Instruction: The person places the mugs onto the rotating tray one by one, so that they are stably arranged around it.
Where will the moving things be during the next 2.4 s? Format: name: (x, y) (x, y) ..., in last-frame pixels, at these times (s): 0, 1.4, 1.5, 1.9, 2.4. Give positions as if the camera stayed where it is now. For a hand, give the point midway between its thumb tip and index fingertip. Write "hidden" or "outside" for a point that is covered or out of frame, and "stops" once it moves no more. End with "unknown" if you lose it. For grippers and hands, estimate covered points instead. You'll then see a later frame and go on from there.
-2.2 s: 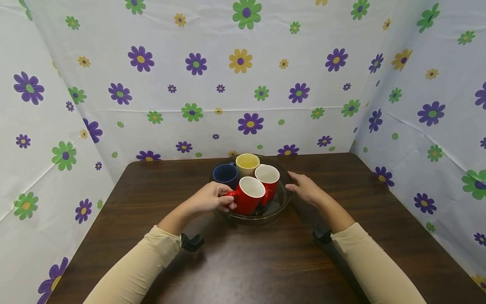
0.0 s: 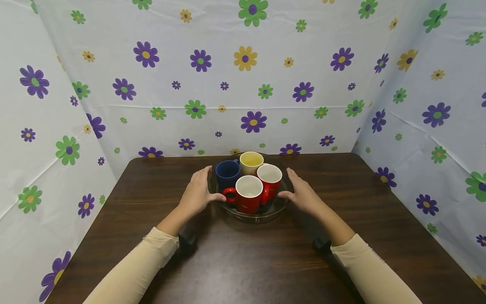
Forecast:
right hand: (284, 182) (274, 182) stops

